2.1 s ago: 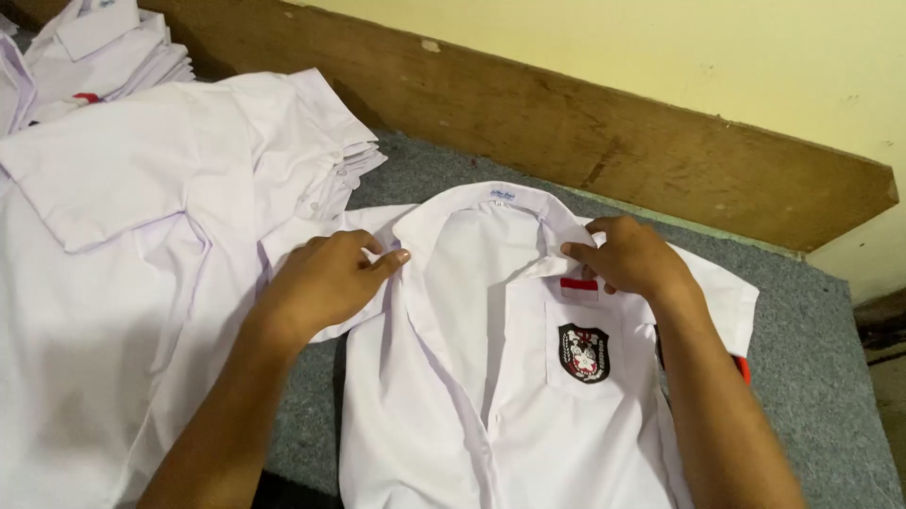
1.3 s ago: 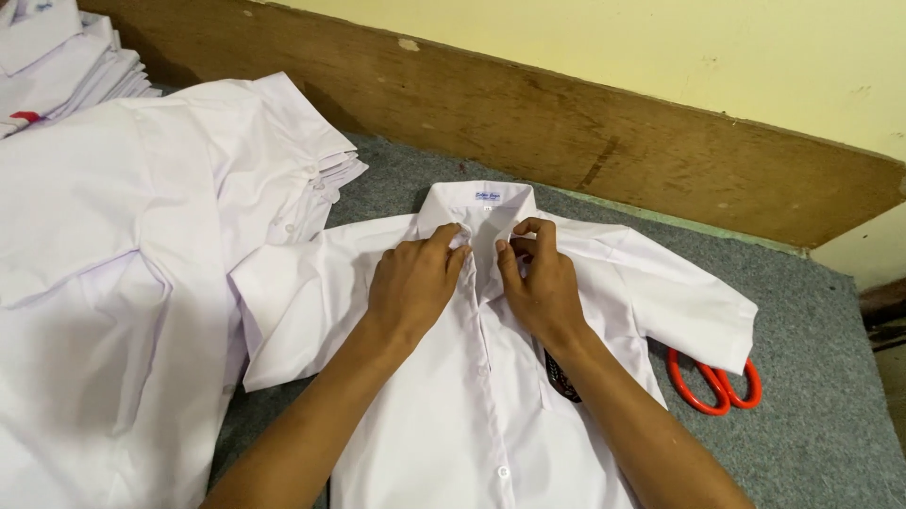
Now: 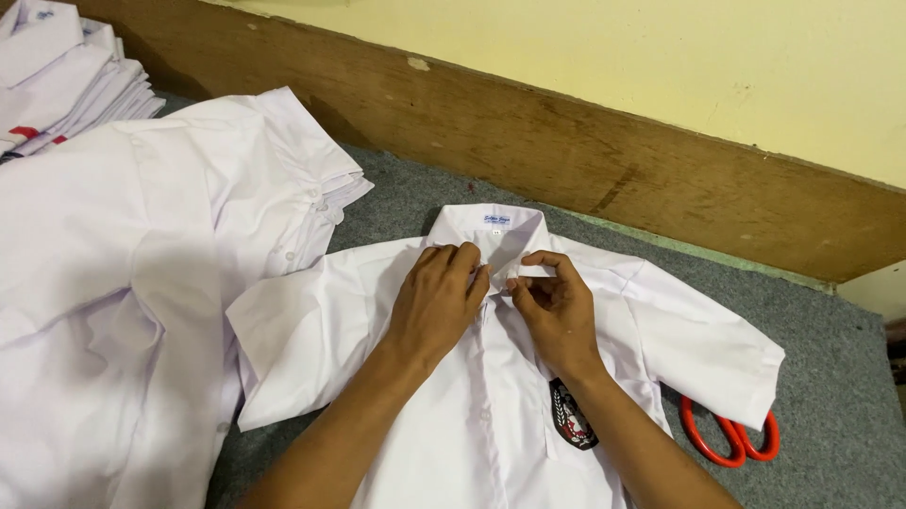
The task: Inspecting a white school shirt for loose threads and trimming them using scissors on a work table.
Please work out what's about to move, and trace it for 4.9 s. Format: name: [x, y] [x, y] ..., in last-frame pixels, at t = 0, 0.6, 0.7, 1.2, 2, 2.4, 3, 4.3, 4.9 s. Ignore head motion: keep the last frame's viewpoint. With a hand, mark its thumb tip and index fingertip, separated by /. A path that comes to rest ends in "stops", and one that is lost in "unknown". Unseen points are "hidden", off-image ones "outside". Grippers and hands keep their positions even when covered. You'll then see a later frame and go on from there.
left hand: [483, 267]/[474, 268] [473, 277]/[474, 274] [477, 279]/[478, 274] [486, 279]/[490, 275] [488, 280]/[493, 272] [489, 281]/[494, 272] [490, 289]/[494, 283] [484, 280]/[496, 284] [490, 285]/[502, 296]
right hand: [507, 285]/[520, 267] [503, 290]/[516, 274] [500, 293]/[513, 277] [503, 293]/[518, 272] [502, 293]/[527, 274] [506, 294]/[531, 273] [499, 302]/[530, 264] [486, 300]/[530, 262] [489, 304]/[531, 266]

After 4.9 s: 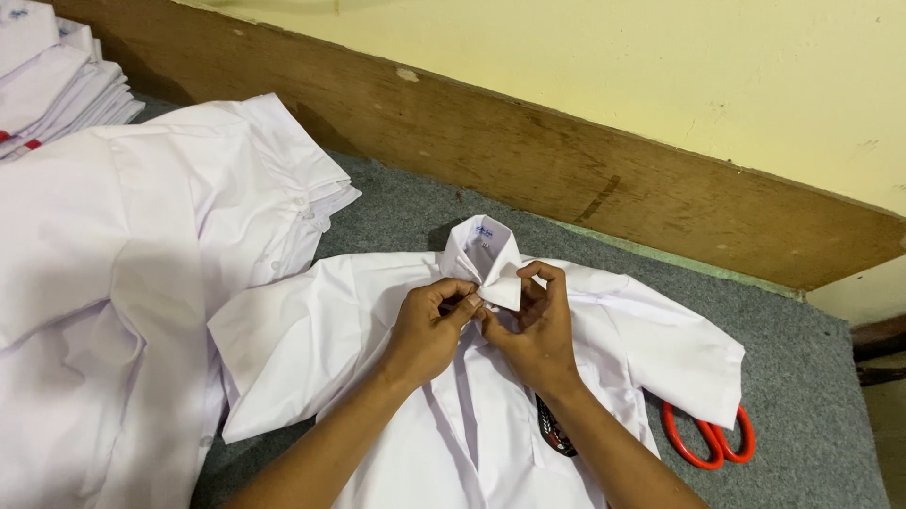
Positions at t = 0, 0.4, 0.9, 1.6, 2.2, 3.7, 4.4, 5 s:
left hand: [479, 295]/[491, 305] [476, 294]/[484, 301] [471, 295]/[479, 306] [469, 299]/[481, 316] [471, 293]/[483, 307] [464, 304]/[474, 309] [468, 302]/[475, 306] [451, 303]/[461, 242]
right hand: [477, 313]/[519, 275] [476, 311]/[518, 277] [478, 313]/[516, 285] [476, 316]/[507, 281] [481, 319]/[504, 290] [476, 320]/[507, 291] [485, 315]/[515, 279] [488, 312]/[518, 282]

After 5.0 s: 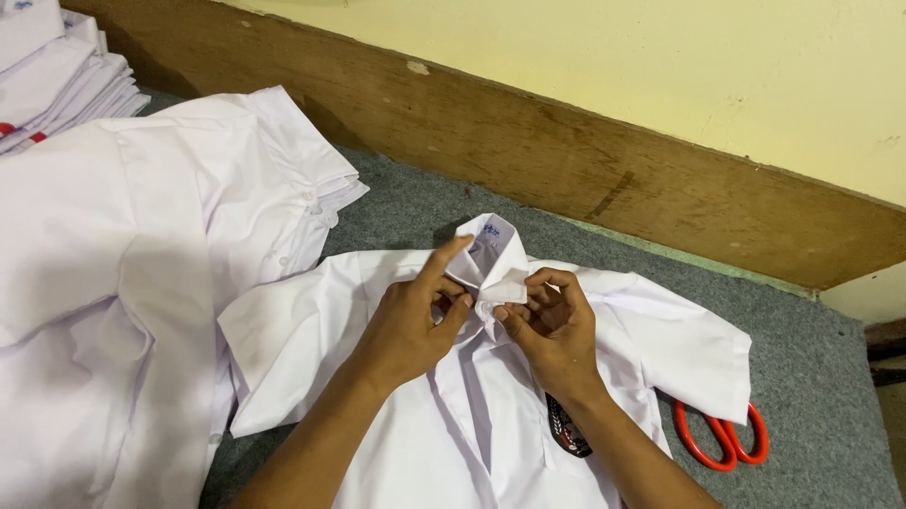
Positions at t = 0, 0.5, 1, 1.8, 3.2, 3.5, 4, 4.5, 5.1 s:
left hand: [460, 301]/[470, 240] [463, 285]/[465, 278] [467, 311]/[469, 309] [469, 313]/[463, 329] [470, 334]/[469, 336] [469, 334]/[465, 340] [472, 328]/[465, 349] [472, 326]/[462, 339] [478, 339]/[472, 327]
right hand: [497, 311]/[528, 280] [490, 307]/[522, 281] [492, 317]/[485, 302] [484, 332]/[495, 325] [486, 331]/[494, 350] [483, 332]/[493, 348] [485, 349]/[479, 343] [484, 344]/[488, 351] [483, 337]/[473, 325]

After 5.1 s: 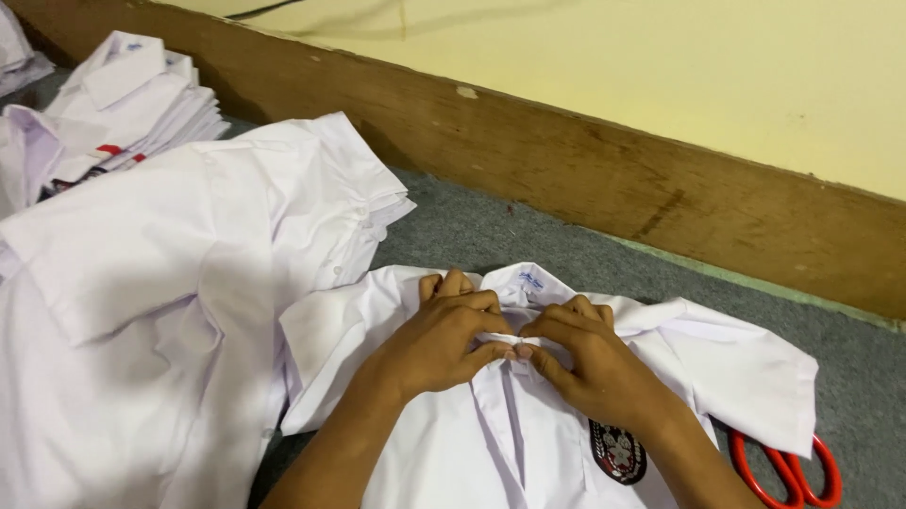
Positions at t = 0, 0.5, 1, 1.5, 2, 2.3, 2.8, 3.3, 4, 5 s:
white school shirt with crest and flag patch: [521, 410] [526, 405] [524, 411] [524, 410] [525, 403] [525, 401] [525, 390] [518, 394] [520, 404] [522, 408]
left hand: [519, 354]/[513, 342] [512, 355]/[511, 338] [509, 364]/[515, 360] [510, 352]/[509, 366] [483, 298]/[482, 305] [457, 316]/[499, 303] [518, 360]/[514, 351] [518, 369]/[512, 366] [507, 372]/[510, 372] [517, 382]/[521, 373]
right hand: [524, 352]/[514, 340] [529, 337]/[525, 344] [522, 339]/[538, 355] [519, 366]/[527, 355] [514, 363]/[521, 356] [514, 363]/[528, 361] [536, 351]/[535, 365] [532, 344]/[552, 368] [521, 385]/[527, 386] [531, 361]/[538, 387]

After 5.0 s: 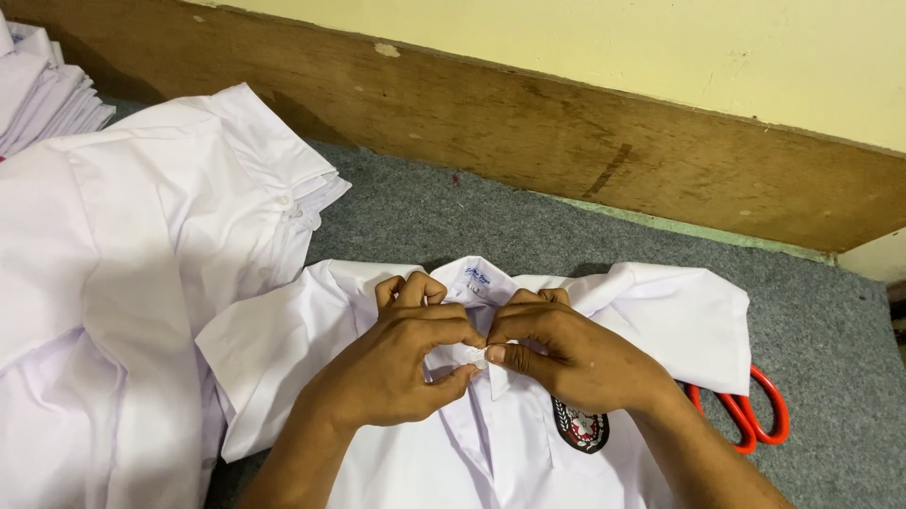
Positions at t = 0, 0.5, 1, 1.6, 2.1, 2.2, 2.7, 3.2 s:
left hand: [474, 371]/[479, 361] [473, 353]/[461, 365] [484, 349]/[462, 358] [471, 328]/[445, 340] [455, 312]/[459, 299] [454, 304]/[433, 288] [472, 341]/[457, 291] [482, 310]/[472, 284]
right hand: [485, 352]/[497, 375] [484, 358]/[516, 372] [492, 372]/[511, 374] [477, 355]/[485, 365] [490, 326]/[491, 329] [503, 306]/[495, 299] [474, 237]/[475, 233] [502, 340]/[511, 325]

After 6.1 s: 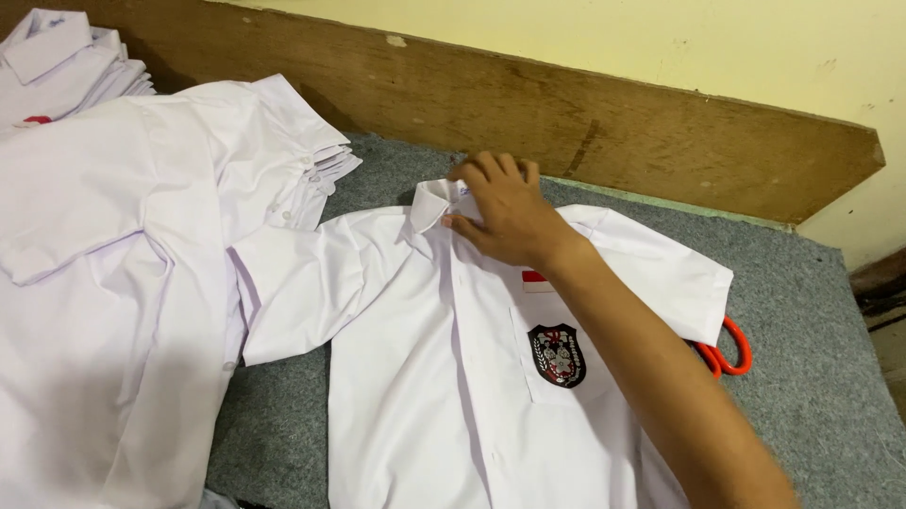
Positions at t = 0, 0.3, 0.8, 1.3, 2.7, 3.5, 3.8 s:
white school shirt with crest and flag patch: [474, 356] [473, 354] [483, 340] [483, 325] stops
right hand: [456, 216]/[460, 187] [566, 212]/[581, 201] [612, 187]/[608, 183] [482, 247]/[486, 247] [483, 263]/[482, 261] [491, 266]/[481, 263] [482, 263]/[481, 260]

